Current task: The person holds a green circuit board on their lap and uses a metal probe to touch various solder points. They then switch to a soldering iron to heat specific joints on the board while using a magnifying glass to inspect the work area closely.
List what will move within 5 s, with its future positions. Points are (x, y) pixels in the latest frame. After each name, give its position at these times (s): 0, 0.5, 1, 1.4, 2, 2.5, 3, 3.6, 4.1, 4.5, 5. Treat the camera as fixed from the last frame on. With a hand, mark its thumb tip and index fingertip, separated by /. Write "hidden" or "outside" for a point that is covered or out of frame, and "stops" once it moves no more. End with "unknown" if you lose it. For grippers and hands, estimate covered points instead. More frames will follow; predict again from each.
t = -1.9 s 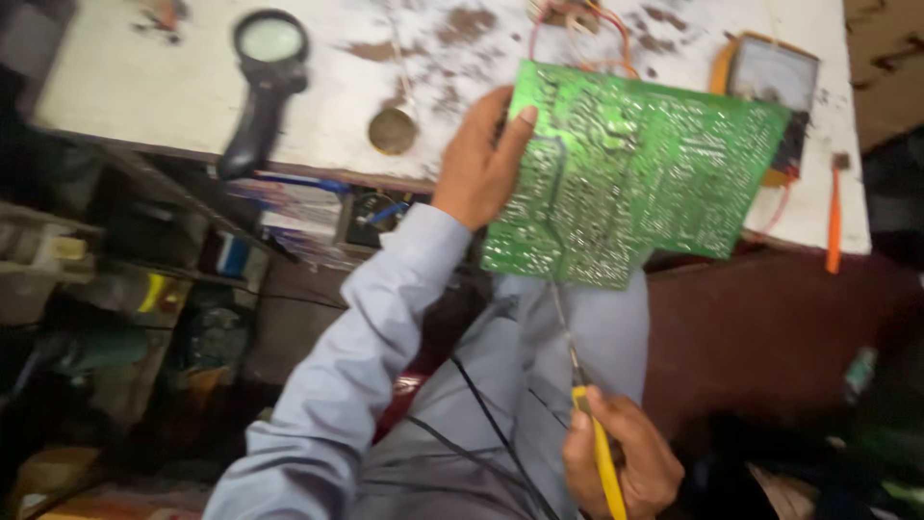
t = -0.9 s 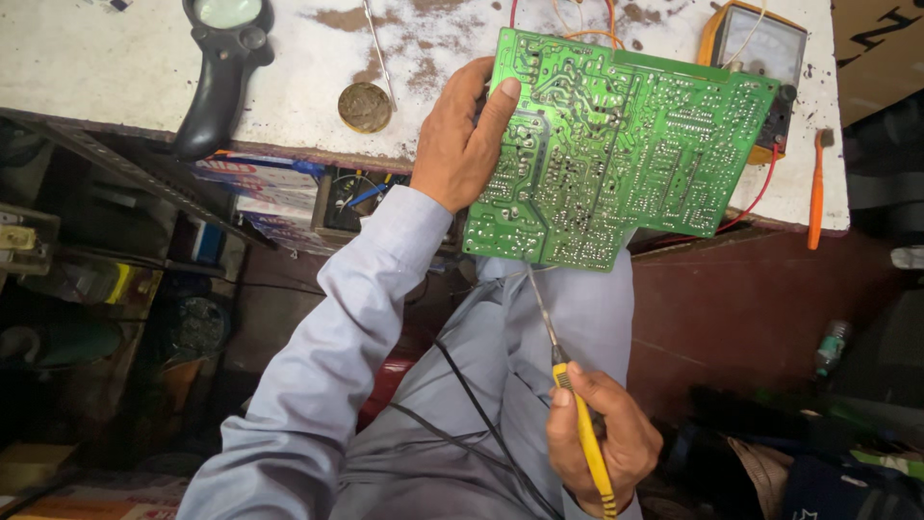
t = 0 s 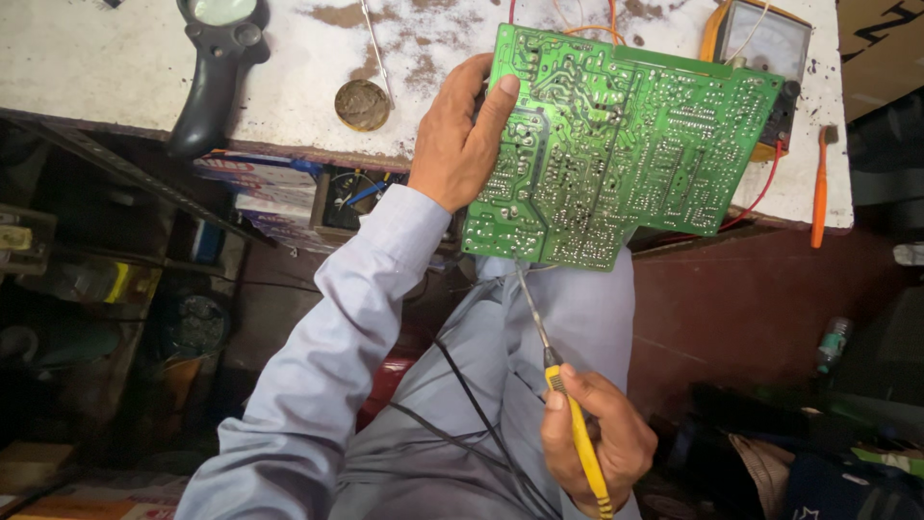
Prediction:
yellow-handled soldering iron: (554, 376) (553, 374) (550, 374) (557, 378) (557, 376) (555, 370) (559, 362) (569, 358) (573, 356) (576, 357) (619, 364)
right hand: (561, 390)/(570, 369) (559, 387)/(569, 365) (555, 387)/(565, 364) (565, 393)/(574, 370) (564, 389)/(576, 368) (563, 386)/(575, 364) (564, 378)/(572, 355) (577, 377)/(582, 356) (585, 375)/(586, 354) (589, 374)/(589, 352) (646, 378)/(635, 359)

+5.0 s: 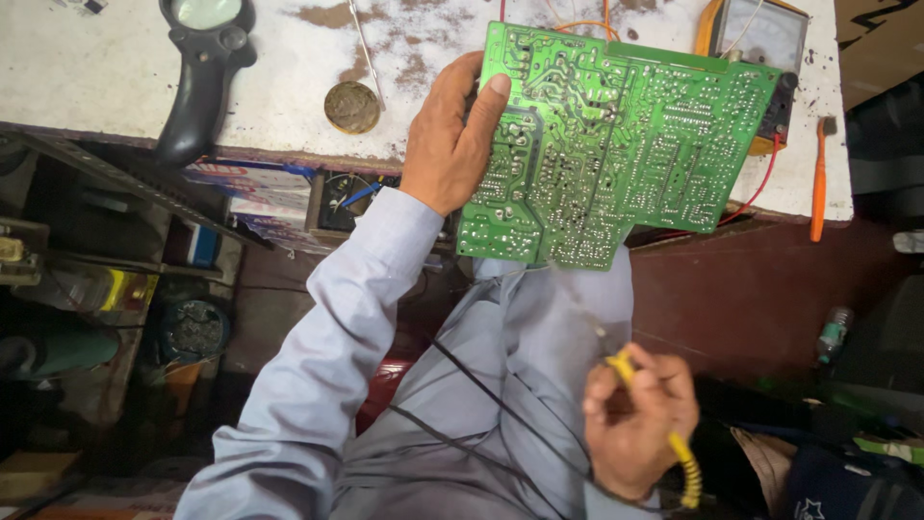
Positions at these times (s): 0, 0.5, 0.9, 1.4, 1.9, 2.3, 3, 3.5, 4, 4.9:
green circuit board: (608, 142) (590, 140) (573, 144) (602, 138) (615, 133) (611, 134) (610, 135) (611, 135) (610, 142) (589, 149)
yellow-handled soldering iron: (619, 363) (814, 329) (803, 323) (697, 347) (575, 366) (567, 362) (568, 358) (570, 358) (755, 363) (809, 354)
left hand: (500, 85)/(493, 58) (494, 62)/(500, 51) (484, 54)/(489, 60) (486, 83)/(477, 61) (496, 79)/(485, 54) (497, 80)/(484, 55) (498, 80)/(485, 54) (498, 80)/(484, 57) (495, 77)/(487, 50) (484, 76)/(469, 46)
right hand: (647, 376)/(635, 357) (846, 347)/(816, 346) (825, 330)/(803, 321) (723, 371)/(712, 343) (576, 379)/(592, 362) (570, 376)/(585, 356) (569, 372)/(584, 353) (572, 371)/(584, 357) (784, 373)/(763, 358) (839, 361)/(810, 357)

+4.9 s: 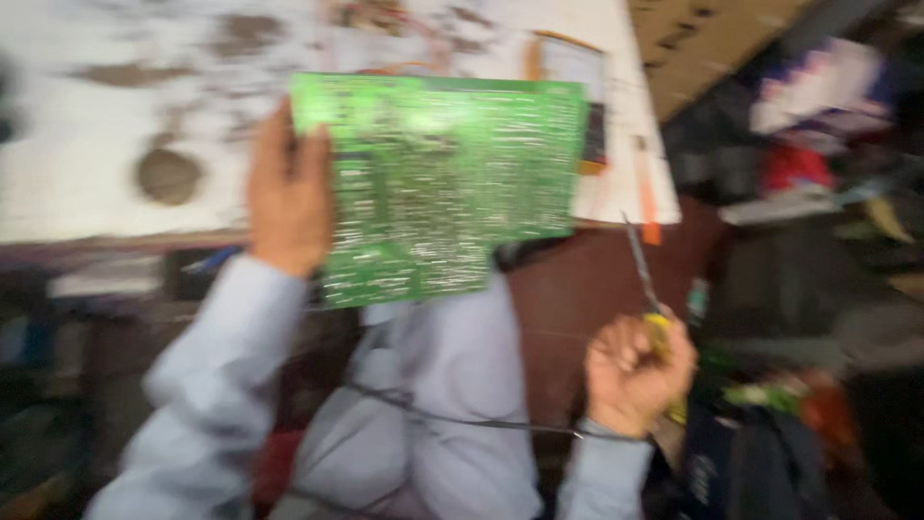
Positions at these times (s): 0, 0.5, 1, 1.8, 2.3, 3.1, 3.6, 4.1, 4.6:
yellow-handled soldering iron: (657, 325) hidden hidden (493, 299) (489, 300) (485, 298) stops

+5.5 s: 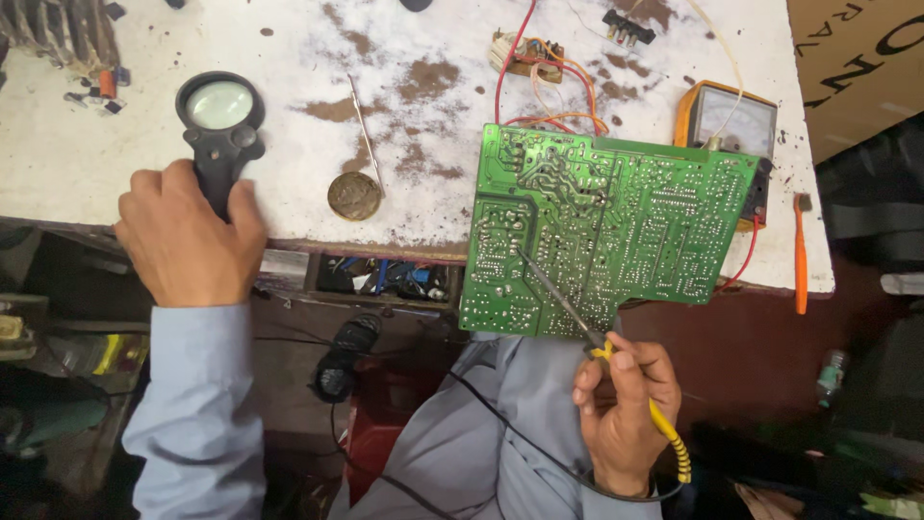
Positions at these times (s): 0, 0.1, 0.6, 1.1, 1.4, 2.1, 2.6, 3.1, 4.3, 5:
yellow-handled soldering iron: (605, 350) (604, 349) (620, 359) (506, 330) (431, 254) (538, 306) (617, 355) (612, 354) (583, 370) (566, 372)
black magnifying glass: (218, 153) (219, 150) (187, 177) (181, 163) (174, 170) (186, 174) stops
left hand: (245, 197)/(193, 183) (243, 185)/(196, 176) (252, 218)/(190, 199) (248, 208)/(196, 195) (243, 201)/(187, 195) (250, 206)/(200, 210) (253, 213)/(206, 212) (251, 213)/(204, 209) stops
right hand: (625, 357)/(615, 343) (626, 357)/(617, 343) (641, 365)/(630, 350) (514, 347)/(517, 322) (433, 265)/(437, 244) (554, 315)/(554, 297) (638, 365)/(630, 351) (634, 362)/(624, 347) (590, 383)/(598, 366) (568, 382)/(583, 365)

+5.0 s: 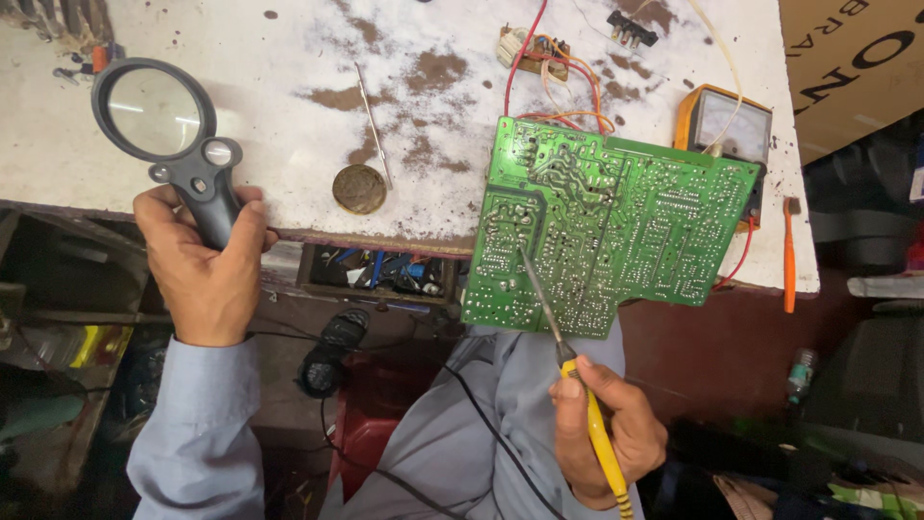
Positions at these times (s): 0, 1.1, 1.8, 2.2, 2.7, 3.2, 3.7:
yellow-handled soldering iron: (570, 368) (604, 357) (562, 370) stops
right hand: (572, 378)/(588, 362) (623, 369)/(617, 354) (567, 382)/(584, 363) (561, 380)/(581, 363) (560, 381)/(579, 365) stops

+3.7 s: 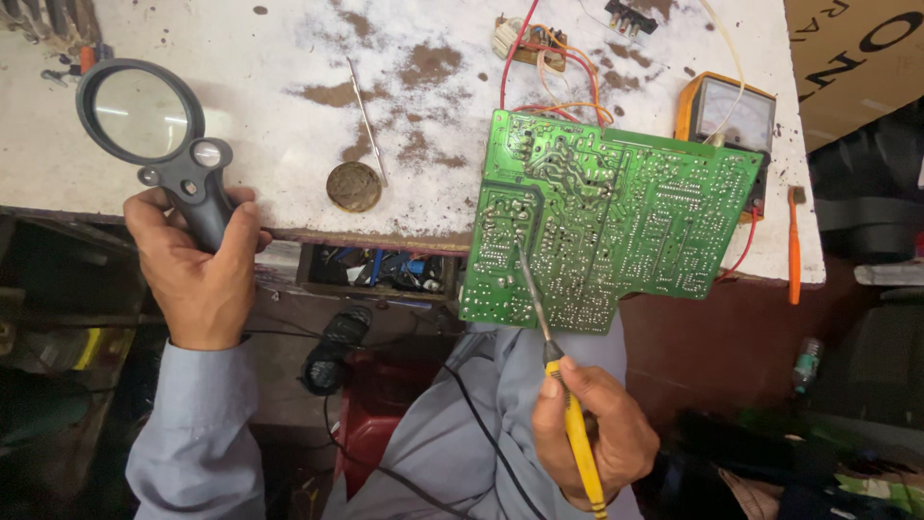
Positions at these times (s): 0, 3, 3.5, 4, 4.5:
yellow-handled soldering iron: (554, 368) (838, 351) (562, 388) (538, 376) (533, 376)
right hand: (554, 377)/(573, 363) (850, 352)/(851, 357) (564, 397)/(584, 389) (531, 381)/(549, 367) (522, 381)/(540, 368)

